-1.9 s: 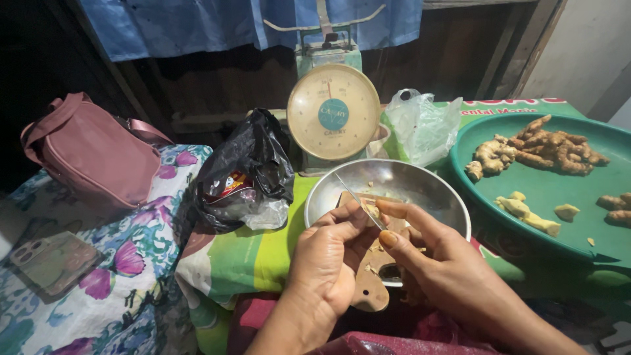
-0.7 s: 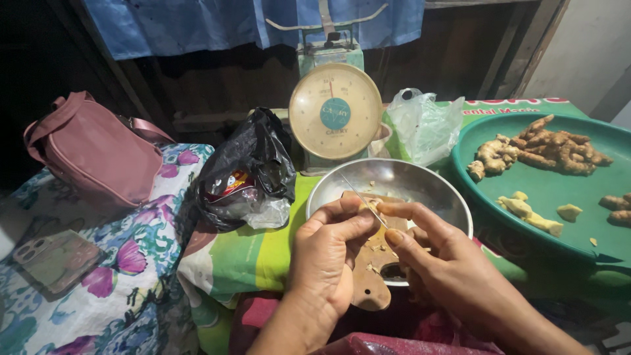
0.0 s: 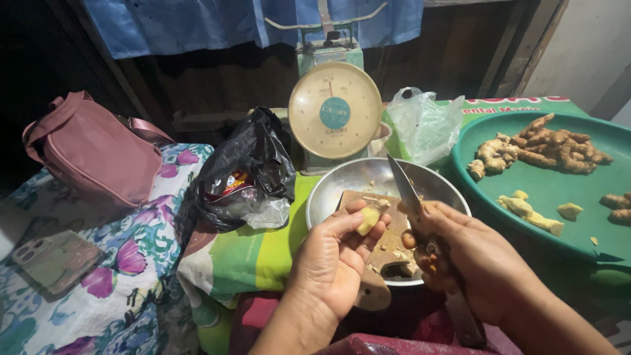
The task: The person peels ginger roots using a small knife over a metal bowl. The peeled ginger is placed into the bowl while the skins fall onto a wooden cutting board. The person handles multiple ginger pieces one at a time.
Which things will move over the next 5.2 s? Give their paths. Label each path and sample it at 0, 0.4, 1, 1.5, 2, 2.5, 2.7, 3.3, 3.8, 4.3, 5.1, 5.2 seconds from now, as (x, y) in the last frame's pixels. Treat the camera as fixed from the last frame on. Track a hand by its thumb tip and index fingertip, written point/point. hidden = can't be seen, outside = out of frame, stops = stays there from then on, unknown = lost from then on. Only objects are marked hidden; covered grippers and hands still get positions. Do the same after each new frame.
small kitchen knife: (426, 237) (426, 237) (405, 235) (384, 232) (381, 228) (417, 238) (396, 226) (383, 223) (387, 224) (428, 237) (380, 224) (381, 225)
small peeled ginger piece: (369, 219) (369, 214) (358, 210) (359, 206) (369, 217) (371, 219) (364, 211) (361, 210) (363, 210) (371, 213) (363, 209) (365, 211)
left hand: (359, 218)/(360, 209) (360, 213)/(359, 208) (360, 213)/(354, 194) (353, 210)/(353, 209) (358, 226)/(357, 217) (366, 222)/(369, 215) (361, 218)/(366, 204) (363, 221)/(365, 204) (367, 220)/(369, 207) (369, 221)/(365, 203) (360, 225)/(365, 198) (368, 221)/(370, 199)
right hand: (424, 209)/(404, 215) (420, 213)/(410, 237) (403, 237)/(387, 209) (394, 245)/(378, 223) (386, 238)/(377, 217) (418, 222)/(404, 213) (406, 235)/(392, 212) (395, 241)/(389, 220) (400, 244)/(390, 223) (431, 216)/(419, 228) (395, 240)/(382, 220) (395, 239)/(384, 224)

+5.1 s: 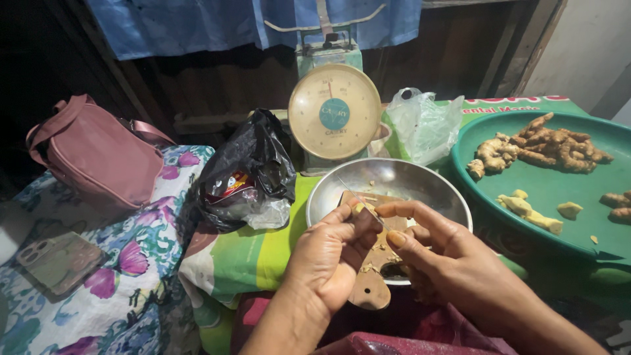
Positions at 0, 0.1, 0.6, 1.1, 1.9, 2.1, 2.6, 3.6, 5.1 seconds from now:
small kitchen knife: (379, 224) (380, 225) (388, 228) (414, 235) (377, 218) (385, 224) (387, 223) (386, 231) (390, 226)
left hand: (358, 225)/(364, 198) (367, 221)/(368, 199) (367, 223)/(369, 201) (361, 221)/(359, 203) (362, 218)/(360, 194) (365, 215)/(365, 199) (363, 219)/(367, 205) (359, 219)/(361, 213) (362, 219)/(366, 203)
right hand: (393, 240)/(381, 220) (393, 238)/(383, 224) (401, 243)/(384, 217) (421, 217)/(403, 221) (398, 238)/(382, 215) (392, 237)/(380, 219) (402, 233)/(389, 220) (389, 245)/(380, 216) (399, 239)/(386, 219)

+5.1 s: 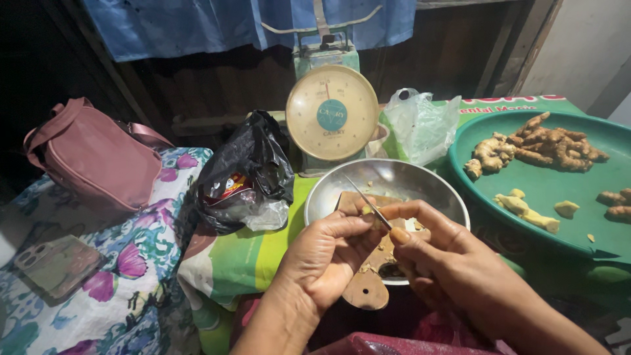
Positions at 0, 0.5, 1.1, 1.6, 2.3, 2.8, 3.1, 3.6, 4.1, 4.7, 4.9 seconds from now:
small kitchen knife: (389, 227) (426, 238) (384, 231) (384, 227) (421, 234) (382, 223) (388, 224) (414, 237) (419, 240) (404, 227) (419, 239)
left hand: (362, 220)/(365, 205) (361, 218)/(373, 213) (356, 218)/(355, 210) (356, 214)/(362, 201) (362, 222)/(361, 205) (362, 214)/(353, 210) (365, 223)/(359, 215) (376, 223)/(368, 205) (365, 212)/(371, 203) (368, 217)/(373, 215) (370, 215)/(379, 218)
right hand: (399, 240)/(386, 221) (422, 217)/(411, 233) (391, 247)/(381, 217) (392, 244)/(379, 219) (418, 215)/(397, 207) (394, 242)/(381, 213) (384, 243)/(385, 213) (413, 219)/(398, 216) (422, 222)/(404, 208) (411, 230)/(403, 224) (418, 225)/(407, 221)

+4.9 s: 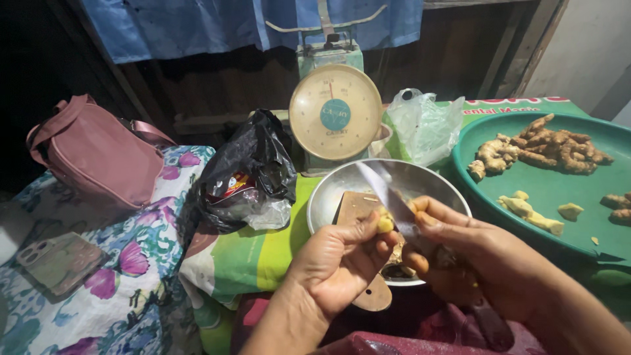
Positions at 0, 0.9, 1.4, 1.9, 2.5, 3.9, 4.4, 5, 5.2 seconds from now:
small kitchen knife: (422, 240) (434, 231) (436, 233) (395, 227) (434, 241) (388, 226) (389, 220) (446, 235) (452, 224)
small peeled ginger piece: (384, 221) (379, 207) (380, 208) (376, 203) (379, 212) (360, 206) (363, 212) (368, 209) (357, 210)
left hand: (373, 215)/(382, 218) (364, 214)/(366, 197) (361, 202)/(377, 208) (364, 208)/(359, 204) (370, 216)/(376, 203) (365, 220)/(348, 201) (369, 226)/(350, 205) (362, 219)/(348, 200) (350, 219)/(335, 204)
right hand: (421, 226)/(410, 222) (429, 207)/(411, 204) (431, 218)/(413, 212) (401, 241)/(389, 213) (432, 214)/(416, 199) (389, 242)/(381, 218) (392, 234)/(385, 216) (444, 197)/(421, 206) (434, 208)/(419, 214)

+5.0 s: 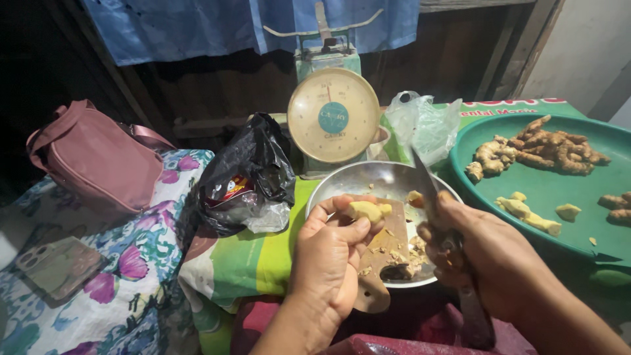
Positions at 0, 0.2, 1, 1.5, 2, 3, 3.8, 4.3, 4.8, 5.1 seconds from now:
small kitchen knife: (446, 237) (452, 226) (529, 200) (602, 194) (410, 242) (466, 221) (455, 230) (418, 210) (405, 231) (404, 233)
small peeled ginger piece: (368, 210) (356, 211) (543, 214) (520, 183) stops
small wooden cutting board: (380, 248) (380, 248) (380, 248) (386, 220) (380, 187) (377, 233) (402, 264) stops
knobby brown ginger piece: hidden hidden hidden hidden hidden (429, 209) (395, 214) (385, 218) (379, 213) (377, 212)
left hand: (363, 220)/(348, 202) (351, 220)/(335, 206) (402, 259)/(394, 241) (385, 279)/(401, 261) (359, 218)/(357, 204) (393, 298)/(395, 282) (389, 203)/(390, 201) (376, 211)/(374, 207) stops
right hand: (444, 198)/(421, 207) (434, 210)/(419, 216) (498, 208)/(493, 205) (576, 203)/(589, 190) (403, 265)/(417, 253) (445, 196)/(426, 209) (441, 205)/(419, 214) (421, 209)/(406, 223) (414, 247)/(399, 216) (408, 245)/(399, 219)

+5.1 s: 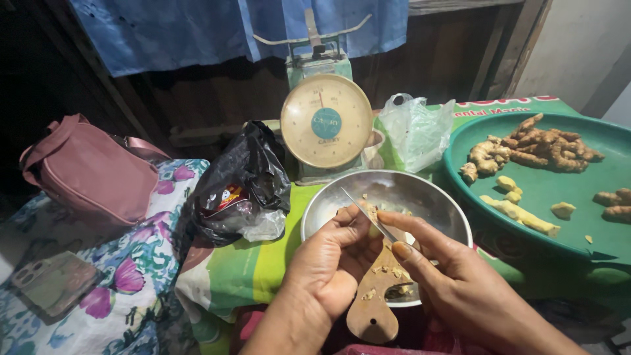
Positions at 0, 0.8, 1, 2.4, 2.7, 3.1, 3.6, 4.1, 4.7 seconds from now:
small kitchen knife: (391, 238) (411, 232) (411, 226) (384, 234) (387, 227) (390, 228) (415, 250) (435, 243) (412, 242)
knobby brown ginger piece: (365, 217) (391, 235) (370, 220) (367, 220) (376, 226) (380, 233) (384, 234) (375, 229) (371, 227)
left hand: (361, 218)/(361, 208) (381, 228)/(385, 217) (370, 219)/(366, 214) (363, 223)/(369, 205) (379, 236)/(384, 217) (384, 241)/(392, 219) (383, 239)/(391, 219) (370, 230)/(374, 213) (362, 239)/(367, 211)
right hand: (395, 250)/(387, 224) (414, 218)/(403, 231) (419, 229)/(402, 221) (398, 247)/(380, 223) (394, 240)/(387, 229) (400, 232)/(388, 233) (413, 221)/(402, 236) (433, 213)/(414, 236) (410, 249)/(394, 224)

